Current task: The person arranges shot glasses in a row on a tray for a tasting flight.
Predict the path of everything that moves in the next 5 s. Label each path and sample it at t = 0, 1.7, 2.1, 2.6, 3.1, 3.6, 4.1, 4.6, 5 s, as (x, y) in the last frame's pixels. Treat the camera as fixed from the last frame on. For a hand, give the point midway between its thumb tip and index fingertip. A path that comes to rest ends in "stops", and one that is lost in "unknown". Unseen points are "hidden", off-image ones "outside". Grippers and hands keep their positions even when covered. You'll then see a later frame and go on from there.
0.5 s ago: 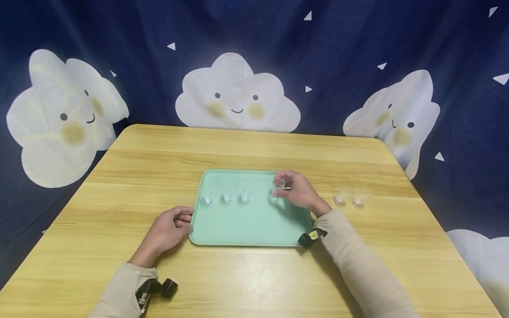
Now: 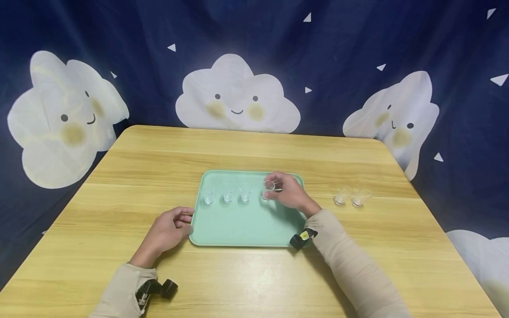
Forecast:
clear shot glass: (360, 198) (360, 198) (360, 198) (360, 198) (360, 198) (360, 198) (363, 193) (362, 188) (357, 186)
right hand: (263, 189) (281, 181) (324, 172) (361, 175) (362, 186) (360, 192) (362, 186) (360, 181) (354, 180)

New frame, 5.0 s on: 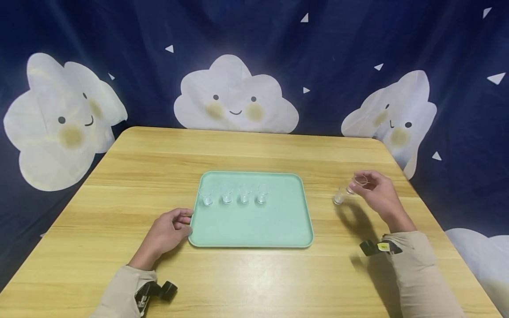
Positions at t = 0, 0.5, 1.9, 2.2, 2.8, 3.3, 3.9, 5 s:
clear shot glass: (355, 185) (341, 184) (293, 188) (286, 191) (281, 194) (280, 196) stops
right hand: (353, 180) (337, 179) (288, 187) (281, 189) (275, 193) (275, 194) (278, 192) (338, 167)

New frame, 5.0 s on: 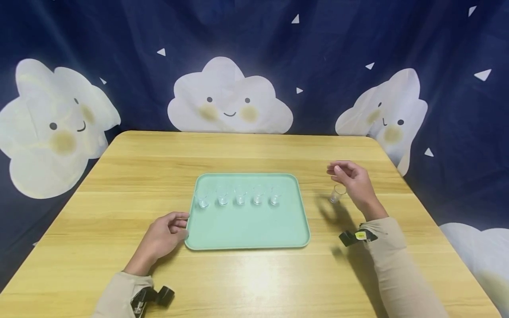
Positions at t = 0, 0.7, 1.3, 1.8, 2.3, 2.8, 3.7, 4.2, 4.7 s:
clear shot glass: (336, 194) (336, 194) (336, 195) (331, 193) (322, 191) (312, 190) (298, 191) (293, 194) (291, 196)
right hand: (332, 166) (336, 186) (335, 192) (330, 188) (320, 188) (309, 186) (295, 188) (290, 191) (289, 194)

